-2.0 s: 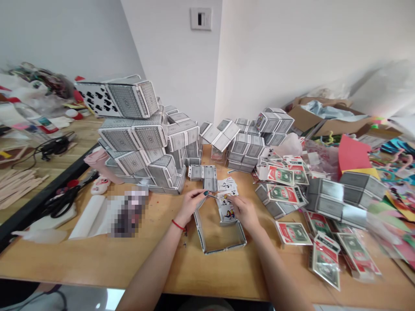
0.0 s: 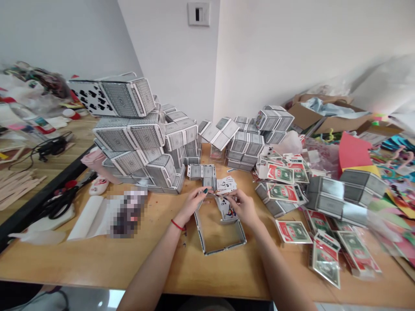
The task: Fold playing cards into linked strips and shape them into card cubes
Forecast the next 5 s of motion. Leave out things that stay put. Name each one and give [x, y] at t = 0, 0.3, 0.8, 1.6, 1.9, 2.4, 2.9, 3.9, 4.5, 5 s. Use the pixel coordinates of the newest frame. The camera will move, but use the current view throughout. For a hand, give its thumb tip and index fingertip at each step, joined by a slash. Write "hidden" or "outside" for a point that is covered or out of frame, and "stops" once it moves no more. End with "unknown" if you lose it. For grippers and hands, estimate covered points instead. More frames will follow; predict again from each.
right hand: [229, 199]/[228, 199] [233, 199]/[224, 199] [231, 203]/[221, 198] [233, 203]/[221, 200] [229, 203]/[218, 198] [231, 204]/[219, 199] [227, 201]/[221, 199] [229, 207]/[218, 201] [228, 204]/[219, 202] [223, 202]/[224, 204]

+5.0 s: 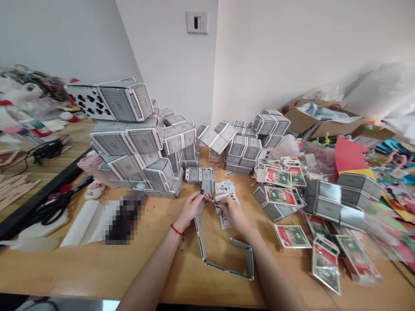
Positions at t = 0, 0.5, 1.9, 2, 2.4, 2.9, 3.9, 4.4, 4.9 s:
long linked playing-card strip: [210, 263] [210, 266] [207, 268] [207, 268] [206, 271] [208, 258] [215, 250] [217, 222] [222, 220]
left hand: [205, 195]/[209, 197] [206, 195]/[211, 197] [207, 194]/[211, 191] [207, 194]/[212, 192] [210, 198]/[214, 197] [197, 190]/[200, 190] [210, 211]/[204, 205] [211, 210]/[207, 202] [213, 213]/[212, 205]
right hand: [221, 206]/[222, 208] [222, 203]/[223, 200] [220, 205]/[213, 202] [221, 206]/[213, 203] [223, 204]/[215, 205] [239, 211]/[233, 220] [232, 200]/[229, 198] [236, 207]/[238, 200] [237, 211]/[226, 190]

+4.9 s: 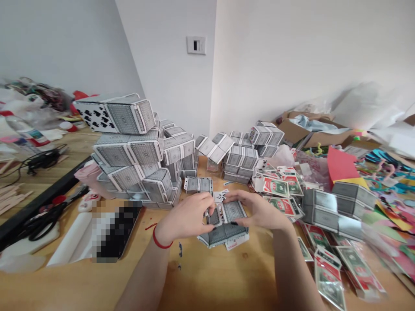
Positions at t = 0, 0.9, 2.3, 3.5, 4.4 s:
long linked playing-card strip: [222, 232] [219, 235] [221, 230] [219, 232] [218, 245]
left hand: [213, 225]/[211, 217] [210, 223]/[210, 218] [210, 220]/[211, 217] [214, 223]/[213, 219] [218, 206]/[211, 200]
right hand: [237, 223]/[226, 201] [234, 227]/[222, 203] [233, 222]/[222, 202] [231, 226]/[219, 204] [227, 211]/[220, 206]

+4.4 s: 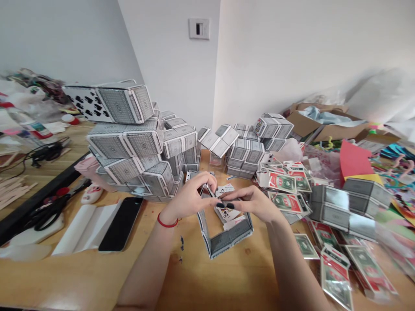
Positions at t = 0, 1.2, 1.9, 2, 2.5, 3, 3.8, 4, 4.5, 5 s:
long linked playing-card strip: [220, 242] [225, 240] [221, 229] [224, 234] [225, 224] [201, 250] [196, 265] [204, 265] [219, 256] [218, 256]
stack of face-up playing cards: [227, 212] [227, 212] [227, 212] [227, 212] [227, 212] [227, 212] [227, 198] [227, 197] [227, 201] [233, 205]
joker playing card: [236, 225] [236, 225] [236, 225] [236, 225] [236, 225] [236, 225] [244, 206] [246, 202] [249, 194] [246, 197]
left hand: [220, 202]/[213, 195] [219, 199]/[221, 203] [208, 188]/[212, 185] [211, 192]/[216, 189] [206, 180]/[210, 166] [176, 199]/[195, 207] [175, 211]/[192, 218] [184, 210]/[200, 213] [197, 206]/[209, 209] [196, 207]/[207, 209]
right hand: [230, 207]/[223, 201] [233, 205]/[225, 199] [234, 192]/[229, 176] [234, 187]/[226, 178] [242, 175]/[232, 170] [227, 205]/[213, 204] [222, 205]/[220, 195] [225, 203]/[224, 191] [228, 194]/[220, 191] [217, 197]/[214, 200]

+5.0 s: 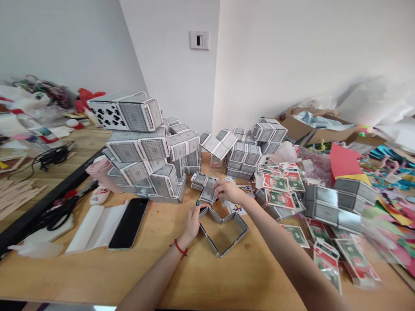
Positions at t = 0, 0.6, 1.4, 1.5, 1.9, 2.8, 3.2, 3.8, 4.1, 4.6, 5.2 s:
long linked playing-card strip: [220, 250] [222, 246] [225, 246] [225, 246] [226, 249] [220, 236] [220, 236] [215, 210] [213, 210] [214, 212] [210, 193]
short folded card strip: [210, 190] [228, 187] [225, 186] [224, 186] [223, 185] [224, 214] [219, 210] [221, 190] [220, 190] [220, 190] [219, 182]
short folded card strip: [198, 181] [203, 189] stops
left hand: [199, 205]/[210, 208] [198, 208]/[204, 207] [202, 211]/[208, 208] [202, 210]/[208, 208] [204, 210]/[211, 207] [198, 193]/[214, 198] [202, 195]/[213, 198] [200, 179]/[212, 178] [201, 179]/[212, 178] [202, 178]/[214, 176] [207, 172]/[207, 168]
right hand: [218, 196]/[215, 199] [242, 187]/[242, 191] [220, 199]/[225, 186] [221, 198]/[226, 185] [216, 191]/[228, 182] [237, 235]/[225, 205] [221, 219]/[219, 198] [227, 199]/[221, 180] [220, 201]/[215, 184] [218, 200]/[214, 184] [224, 195]/[220, 173]

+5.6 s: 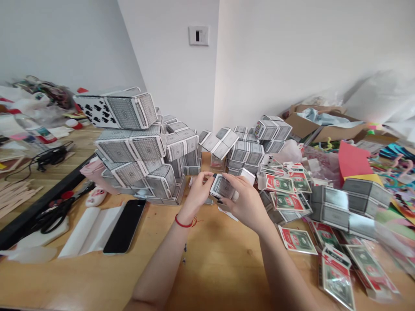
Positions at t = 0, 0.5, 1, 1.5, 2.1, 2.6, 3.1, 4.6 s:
long linked playing-card strip: [213, 200] [215, 201] [217, 205] [218, 207] [217, 209] [216, 208] [216, 206] [222, 213]
short folded card strip: [224, 187] [224, 187] [223, 189] [221, 189] [221, 190] [220, 188] [218, 187] [216, 185]
left hand: [213, 178]/[214, 176] [213, 176]/[220, 181] [208, 174]/[213, 176] [202, 172]/[210, 174] [204, 173]/[212, 176] [205, 174]/[215, 176] [211, 175]/[216, 178] [215, 185]/[214, 165]
right hand: [226, 197]/[220, 174] [226, 197]/[220, 176] [224, 200]/[218, 184] [223, 202]/[220, 186] [222, 201]/[220, 187] [222, 202]/[218, 189] [224, 200]/[215, 187] [230, 185]/[229, 174]

